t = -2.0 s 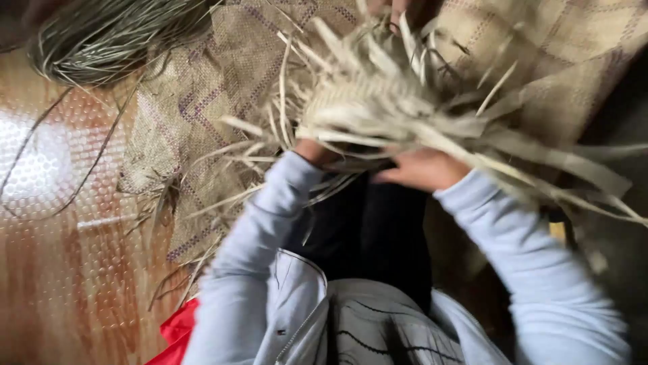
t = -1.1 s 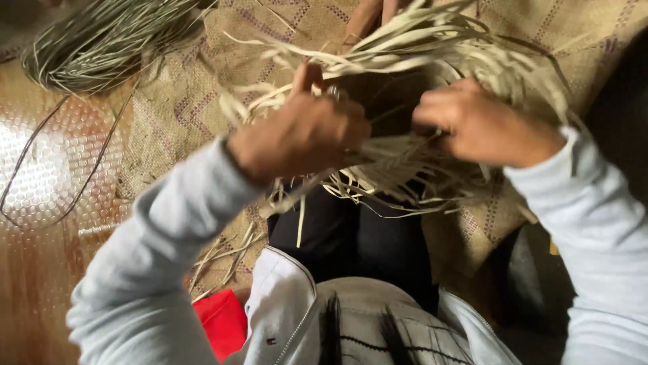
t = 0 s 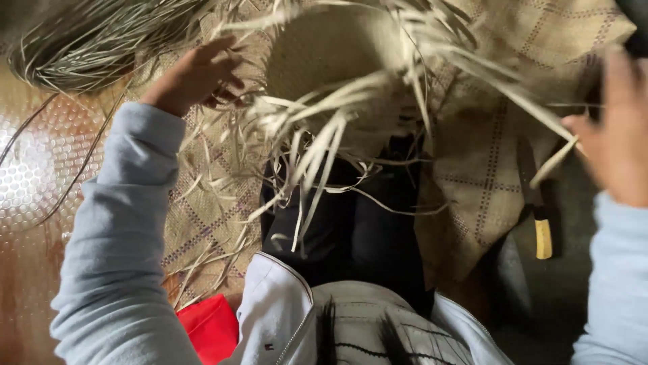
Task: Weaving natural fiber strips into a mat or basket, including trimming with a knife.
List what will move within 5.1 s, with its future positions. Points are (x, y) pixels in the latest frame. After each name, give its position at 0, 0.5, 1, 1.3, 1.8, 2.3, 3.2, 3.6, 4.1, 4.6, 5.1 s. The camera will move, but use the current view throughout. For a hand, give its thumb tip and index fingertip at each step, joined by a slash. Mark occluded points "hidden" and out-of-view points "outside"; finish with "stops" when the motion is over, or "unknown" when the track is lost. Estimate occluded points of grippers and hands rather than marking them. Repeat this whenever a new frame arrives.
unfinished woven fiber basket: (339, 86) (325, 81) (408, 45) (394, 121) (381, 103) (359, 145) (404, 181) (347, 121) (325, 115) (448, 181) (411, 167)
left hand: (237, 61)/(240, 35) (331, 77)/(326, 67) (280, 58)/(291, 34) (346, 159)/(334, 122) (295, 72)/(318, 77) (314, 126)/(317, 121) (344, 157)/(335, 177) (288, 144)/(287, 153) (279, 152)/(275, 166) (390, 175)/(391, 166) (340, 141)/(345, 131)
right hand: (570, 122)/(615, 53) (376, 195)/(364, 158) (526, 141)/(550, 91) (442, 153)/(460, 140) (412, 208)/(412, 203) (487, 209)/(488, 203) (444, 288)/(459, 282) (427, 259)/(438, 244) (448, 219)/(442, 218) (457, 197)/(454, 204) (547, 184)/(519, 162)

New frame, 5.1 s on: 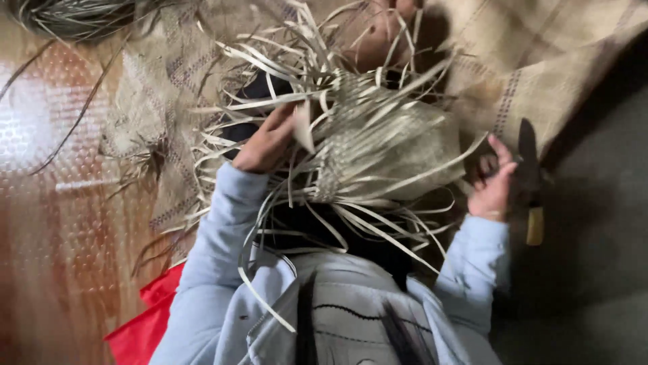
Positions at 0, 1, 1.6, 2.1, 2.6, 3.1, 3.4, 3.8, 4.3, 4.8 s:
unfinished woven fiber basket: (385, 140) (371, 146) (375, 112) (371, 120) (378, 128) (354, 145) (355, 143) (357, 138) (387, 139) (390, 147)
small black-handled awl: hidden hidden hidden (422, 175) (392, 213) (352, 244) (355, 236) (365, 225) (460, 212) (482, 225)
right hand: (520, 165)/(495, 138) (494, 177)/(503, 164) (348, 182)/(392, 127) (402, 170)/(410, 166) (367, 206)/(387, 209) (359, 242)/(345, 230) (358, 238)/(350, 225) (368, 225)/(360, 213) (433, 226)/(446, 188) (460, 206)/(456, 212)

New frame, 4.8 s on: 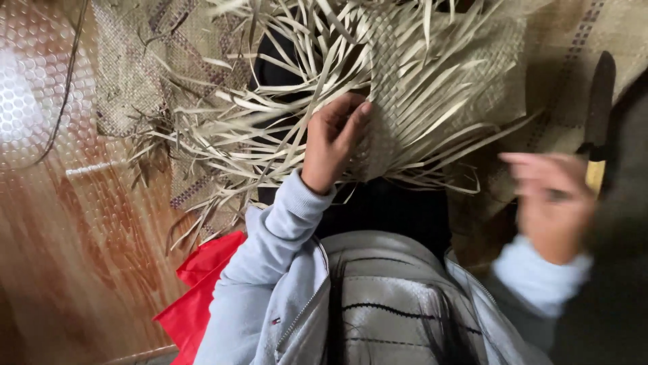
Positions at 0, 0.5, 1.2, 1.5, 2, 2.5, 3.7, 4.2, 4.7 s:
small black-handled awl: (557, 195) (398, 131) (380, 142) (398, 137) (401, 160) (451, 150) (419, 181) (487, 176) (474, 190)
left hand: (369, 110)/(372, 109) (363, 128)/(361, 127) (390, 210)/(403, 194) (364, 135)/(368, 125) (366, 111)/(370, 127) (375, 140)/(373, 126) (375, 121)/(375, 120) (351, 80)/(354, 81) (359, 135)/(348, 101)
right hand: (528, 169)/(522, 178) (387, 127)/(383, 123) (371, 144)/(378, 139) (382, 139)/(383, 143) (392, 153)/(393, 157) (421, 145)/(410, 150) (398, 186)/(386, 189) (460, 183)/(454, 188) (448, 191)/(437, 195)

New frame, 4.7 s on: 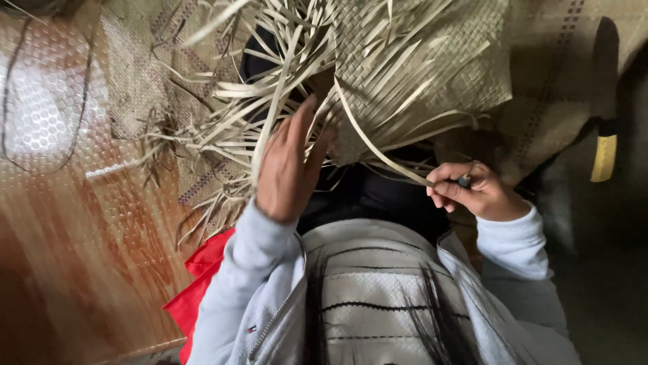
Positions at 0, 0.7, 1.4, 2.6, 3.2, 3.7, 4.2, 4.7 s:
unfinished woven fiber basket: (415, 69) (414, 68) (413, 68) (415, 64) (408, 70) (427, 79) (426, 73) (433, 69)
small black-handled awl: (463, 181) (421, 195) (437, 200) (430, 197) (406, 159) (382, 121) (372, 123) (371, 125)
left hand: (333, 134)/(318, 101) (390, 203)/(394, 186) (379, 170)/(386, 179) (353, 144)/(361, 154) (338, 104)/(321, 75) (310, 94)/(354, 100) (329, 98)/(346, 111) (349, 109)/(350, 123)
right hand: (436, 183)/(426, 188) (400, 201)/(396, 210) (412, 213)/(413, 225) (404, 206)/(403, 216) (375, 144)/(370, 107) (400, 144)/(390, 118) (394, 153)/(378, 130) (390, 152)/(377, 135)

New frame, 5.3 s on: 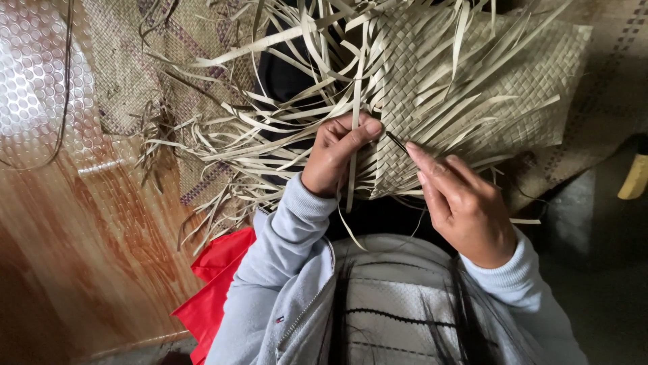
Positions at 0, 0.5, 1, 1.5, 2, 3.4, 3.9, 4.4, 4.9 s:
small black-handled awl: (398, 143) (403, 147) (397, 146) (397, 146) (398, 144) (423, 136) (418, 138) (412, 138) (409, 145)
left hand: (377, 127)/(376, 135) (378, 134)/(381, 131) (370, 123)/(372, 125) (365, 123)/(368, 129) (369, 122)/(370, 123) (369, 120)/(373, 120) (364, 121)/(368, 119) (373, 113)/(373, 125) (371, 119)/(370, 129)
right hand: (422, 170)/(404, 147) (430, 172)/(411, 150) (421, 168)/(404, 147) (424, 167)/(406, 147) (425, 168)/(406, 145) (439, 164)/(430, 141) (436, 161)/(422, 139) (433, 164)/(419, 142) (433, 169)/(416, 147)

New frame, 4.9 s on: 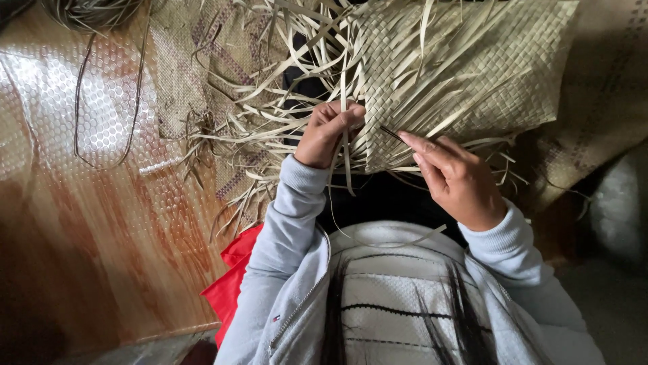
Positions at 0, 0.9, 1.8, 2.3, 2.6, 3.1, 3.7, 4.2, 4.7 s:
small black-handled awl: (392, 133) (387, 126) (386, 125) (384, 125) (384, 126) (386, 127) (386, 127) (422, 114) (424, 101)
left hand: (360, 112)/(361, 122) (355, 105)/(357, 110) (357, 101)/(355, 116) (361, 111)/(361, 120) (361, 114)/(359, 120) (373, 127)/(366, 124) (370, 125)/(366, 124) (370, 135)/(371, 122) (362, 137)/(364, 123)
right hand: (418, 155)/(398, 134) (410, 155)/(394, 136) (411, 153)/(390, 132) (411, 152)/(388, 129) (409, 153)/(388, 131) (409, 153)/(390, 130) (417, 149)/(394, 129) (441, 106)/(411, 101) (454, 90)/(420, 93)

